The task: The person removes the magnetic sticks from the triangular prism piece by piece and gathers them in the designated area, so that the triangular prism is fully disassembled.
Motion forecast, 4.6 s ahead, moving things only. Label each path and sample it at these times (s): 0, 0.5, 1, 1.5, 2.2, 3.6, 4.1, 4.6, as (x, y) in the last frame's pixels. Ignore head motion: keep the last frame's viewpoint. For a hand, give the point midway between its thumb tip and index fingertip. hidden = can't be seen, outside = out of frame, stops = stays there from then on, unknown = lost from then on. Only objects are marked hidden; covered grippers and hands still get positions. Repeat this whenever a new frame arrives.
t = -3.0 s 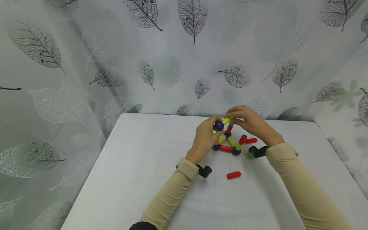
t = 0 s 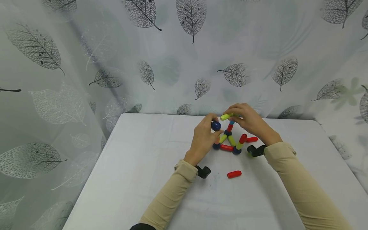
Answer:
dark blue magnetic ball: (216, 126) (210, 137) (210, 153) (214, 164) stops
left hand: (222, 126) (216, 137) (216, 154) (219, 166) (220, 167) (215, 117) (224, 113) (229, 115)
right hand: (229, 118) (229, 118) (231, 117) (233, 115) stops

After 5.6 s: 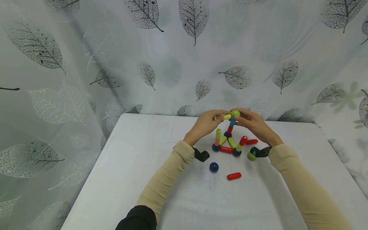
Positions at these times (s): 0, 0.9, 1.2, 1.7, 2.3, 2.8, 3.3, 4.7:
yellow-green magnetic stick: (225, 117) (206, 135) (206, 143) (206, 154) (207, 159) stops
left hand: (228, 115) (209, 136) (208, 144) (208, 155) (209, 159) (208, 157) (209, 139) (231, 121)

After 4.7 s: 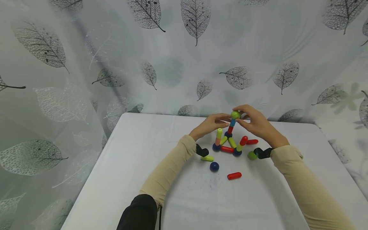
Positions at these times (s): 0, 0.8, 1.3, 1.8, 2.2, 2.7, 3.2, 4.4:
green magnetic ball: (235, 115) (235, 115) (236, 114) (237, 113) (242, 115) (256, 128) (260, 139) (262, 149)
left hand: (232, 121) (236, 120) (236, 120) (238, 120) (237, 120) (227, 119) (221, 129) (222, 137)
right hand: (236, 116) (236, 116) (237, 115) (238, 114) (243, 114) (257, 127) (263, 138) (265, 149)

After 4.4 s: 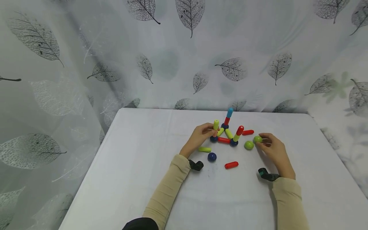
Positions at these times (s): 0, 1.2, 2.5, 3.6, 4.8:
yellow-green magnetic stick: (216, 125) (216, 125) (217, 127) (226, 130) (248, 153)
left hand: (219, 129) (219, 132) (219, 132) (220, 134) (212, 135)
right hand: (260, 139) (254, 125) (219, 126) (229, 129) (252, 154)

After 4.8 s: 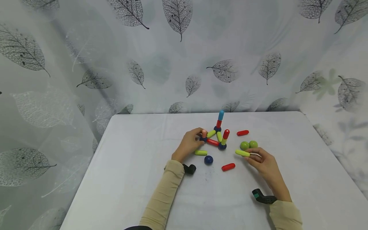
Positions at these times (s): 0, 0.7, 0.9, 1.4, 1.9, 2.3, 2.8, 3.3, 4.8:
red magnetic stick: (226, 134) (226, 134) (226, 134) (226, 134) (226, 134) (226, 134) (221, 133) (224, 134) (260, 133)
left hand: (207, 138) (207, 134) (208, 131) (215, 133) (223, 138) (224, 140) (225, 140) (225, 140) (225, 135)
right hand: (247, 155) (250, 160) (249, 160) (249, 152) (237, 142) (229, 135) (224, 136) (224, 137) (263, 134)

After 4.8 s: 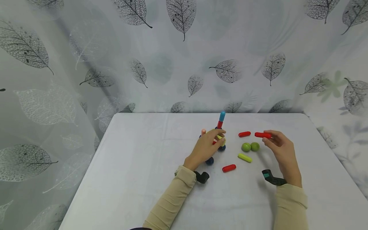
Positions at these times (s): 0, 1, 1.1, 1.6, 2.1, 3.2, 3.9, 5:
red magnetic stick: (263, 135) (265, 144) (265, 144) (265, 146) (265, 145) (267, 146) (267, 146) hidden
light blue magnetic stick: (222, 116) (222, 116) (222, 116) (222, 116) (220, 120) (219, 120) (219, 121) (245, 136)
left hand: (227, 136) (208, 121) (208, 123) (208, 130) (211, 135) (221, 125) (221, 125) (214, 134)
right hand: (266, 136) (268, 144) (268, 145) (269, 148) (269, 144) (227, 119) (220, 120) (249, 134)

